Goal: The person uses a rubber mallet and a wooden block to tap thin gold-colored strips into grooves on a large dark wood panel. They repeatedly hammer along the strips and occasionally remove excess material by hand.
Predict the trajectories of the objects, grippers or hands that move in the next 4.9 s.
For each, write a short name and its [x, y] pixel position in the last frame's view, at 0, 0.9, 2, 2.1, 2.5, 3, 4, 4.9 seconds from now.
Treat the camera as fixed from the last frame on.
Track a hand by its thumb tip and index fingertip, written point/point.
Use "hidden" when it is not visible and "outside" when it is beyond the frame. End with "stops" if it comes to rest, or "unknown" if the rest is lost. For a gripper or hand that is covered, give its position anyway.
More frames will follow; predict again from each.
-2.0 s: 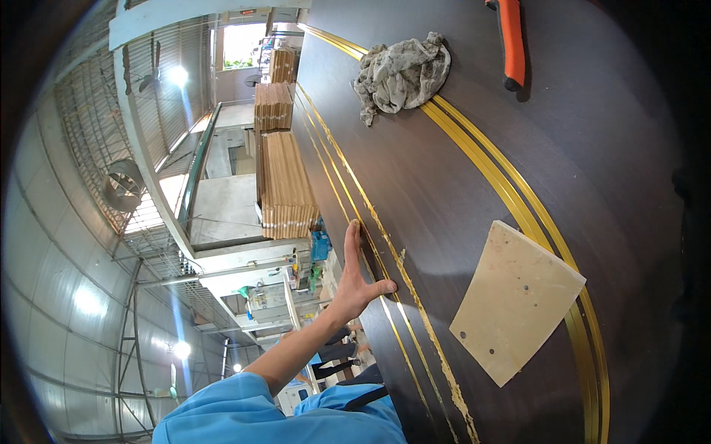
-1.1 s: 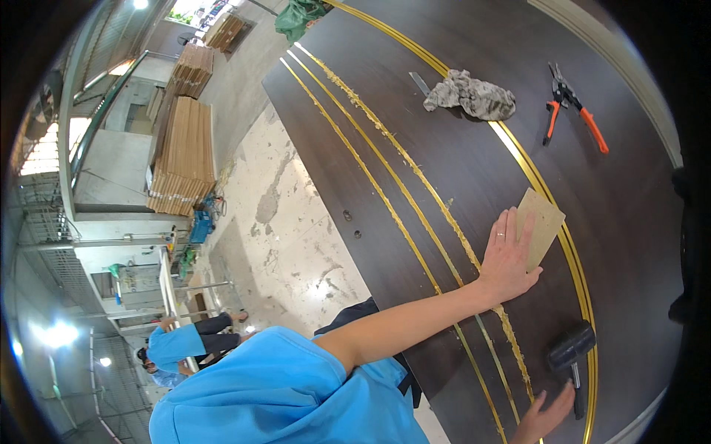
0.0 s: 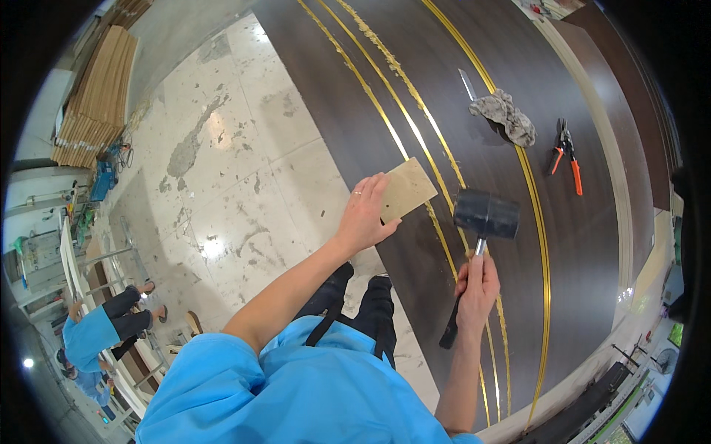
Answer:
light wooden block: [404, 190] [394, 151] [382, 117] [378, 112] [374, 97] [368, 90] [357, 78] [342, 57]
black rubber mallet: [483, 230] [440, 135] [400, 92] [392, 89] [387, 68] [383, 48] [388, 29] [351, 21]
left hand: [396, 221]/[387, 176] [377, 174]/[361, 130] [361, 130]/[344, 90] [359, 125]/[342, 86] [350, 107]/[334, 72] [344, 100]/[328, 68] [333, 86]/[318, 56] [316, 57]/[305, 33]
right hand: [476, 258]/[464, 256] [425, 160]/[430, 154] [392, 102]/[400, 100] [388, 104]/[397, 103] [381, 82]/[386, 83] [364, 59]/[373, 58] [368, 43]/[373, 47] [338, 24]/[343, 26]

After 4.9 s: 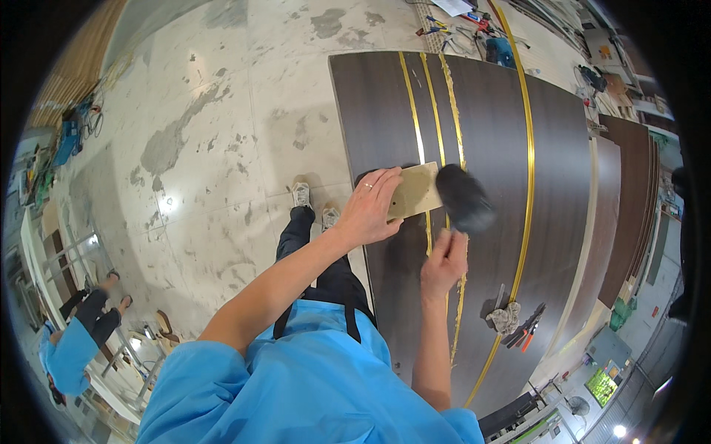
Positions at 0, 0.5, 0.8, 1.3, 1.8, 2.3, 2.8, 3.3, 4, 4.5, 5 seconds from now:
light wooden block: [412, 191] [406, 150] [402, 130] [400, 90] [387, 81] [419, 151] [424, 142] [417, 99] [413, 86] stops
black rubber mallet: [461, 211] [450, 163] [440, 139] [457, 101] [420, 84] [465, 188] [466, 149] [461, 111] [447, 81] [458, 72] [465, 85]
left hand: [397, 220]/[400, 179] [394, 179]/[394, 136] [390, 161]/[389, 116] [388, 120]/[383, 76] [375, 112]/[376, 66] [398, 176]/[411, 136] [403, 166]/[412, 125] [399, 125]/[402, 85] [400, 114]/[397, 75] [400, 113]/[396, 76] [400, 119]/[399, 82]
right hand: [451, 229]/[452, 224] [443, 190]/[445, 186] [434, 163]/[438, 162] [443, 121]/[443, 124] [413, 114]/[421, 115] [449, 211]/[449, 207] [451, 176]/[455, 173] [450, 132]/[453, 132] [446, 104]/[450, 107] [451, 90]/[456, 94] [458, 107]/[453, 117]

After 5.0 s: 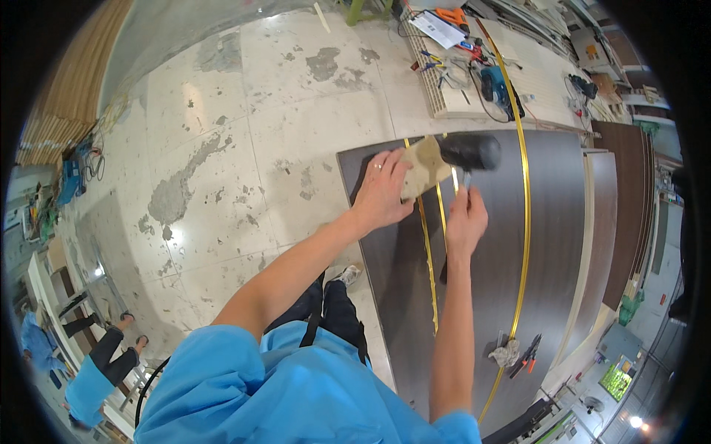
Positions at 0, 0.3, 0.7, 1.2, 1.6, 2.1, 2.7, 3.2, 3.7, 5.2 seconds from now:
light wooden block: [422, 166] [431, 186] [440, 185] [441, 168] [441, 164] [443, 162] [443, 163] [451, 230] [478, 255] [480, 245]
black rubber mallet: [469, 163] [479, 204] [486, 206] [480, 166] [489, 161] [478, 149] [474, 149] [506, 239] [507, 252] [519, 245]
left hand: [408, 201]/[407, 164] [415, 219]/[422, 185] [423, 217]/[430, 181] [423, 199]/[426, 163] [425, 197]/[426, 161] [427, 198]/[429, 163] [428, 198]/[429, 164] [425, 255]/[442, 228] [450, 266]/[469, 245] [413, 163]/[413, 160]
right hand: [462, 188]/[457, 195] [467, 226]/[460, 232] [474, 228]/[469, 225] [474, 191]/[476, 189] [480, 185]/[480, 184] [472, 178]/[473, 181] [472, 174]/[472, 182] [491, 260]/[495, 253] [498, 271]/[506, 267] [430, 170]/[421, 169]

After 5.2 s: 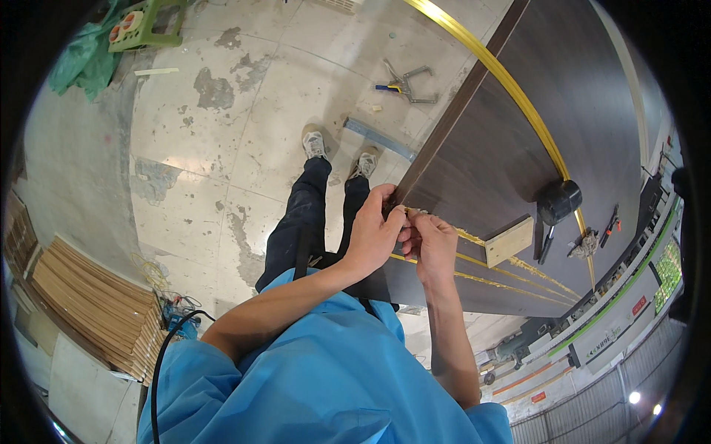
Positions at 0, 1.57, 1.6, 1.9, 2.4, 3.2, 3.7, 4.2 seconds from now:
right hand: [416, 210]/[407, 223] [415, 212]/[411, 219] [415, 212]/[410, 219] [413, 211]/[407, 221] [414, 215]/[401, 224] [413, 214]/[399, 224] [409, 220]/[399, 225] [411, 219]/[420, 209]

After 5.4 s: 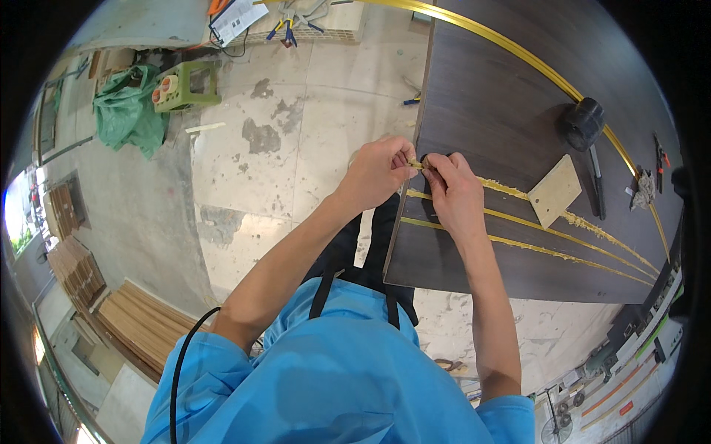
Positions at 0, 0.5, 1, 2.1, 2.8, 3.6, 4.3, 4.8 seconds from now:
left hand: [413, 172]/[407, 162] [414, 167]/[407, 165] [408, 167]/[405, 165] [418, 173]/[413, 166] [363, 76]/[367, 78] [326, 137]/[317, 129] [402, 116]/[390, 114] [413, 127]/[420, 121]
right hand: [427, 170]/[429, 163] [427, 175]/[426, 164] [429, 178]/[427, 164] [430, 165]/[444, 167] [431, 153]/[442, 169] [409, 262]/[385, 261] [377, 211]/[353, 208] [401, 197]/[389, 198]

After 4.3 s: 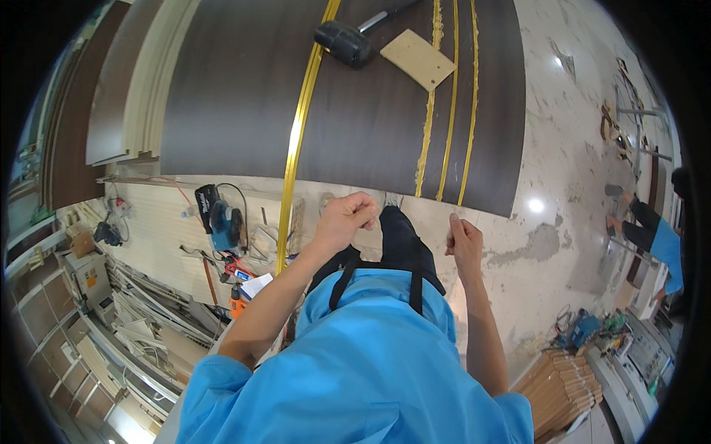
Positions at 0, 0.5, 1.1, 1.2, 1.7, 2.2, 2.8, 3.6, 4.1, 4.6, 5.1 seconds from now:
left hand: [377, 207]/[375, 214] [385, 200]/[380, 192] [433, 180]/[437, 159] [432, 181]/[437, 155] [428, 183]/[433, 150] [419, 187]/[425, 148] [414, 183]/[422, 145] [415, 186]/[424, 148] [414, 185]/[421, 147] [412, 184]/[420, 146] [409, 184]/[415, 144]
right hand: [451, 217]/[447, 236] [440, 201]/[441, 209] [440, 201]/[445, 210] [440, 201]/[443, 208] [437, 204]/[440, 209] [418, 206]/[431, 206] [416, 202]/[426, 203] [417, 209]/[421, 206] [417, 203]/[421, 208] [414, 197]/[412, 198] [408, 201]/[408, 198]

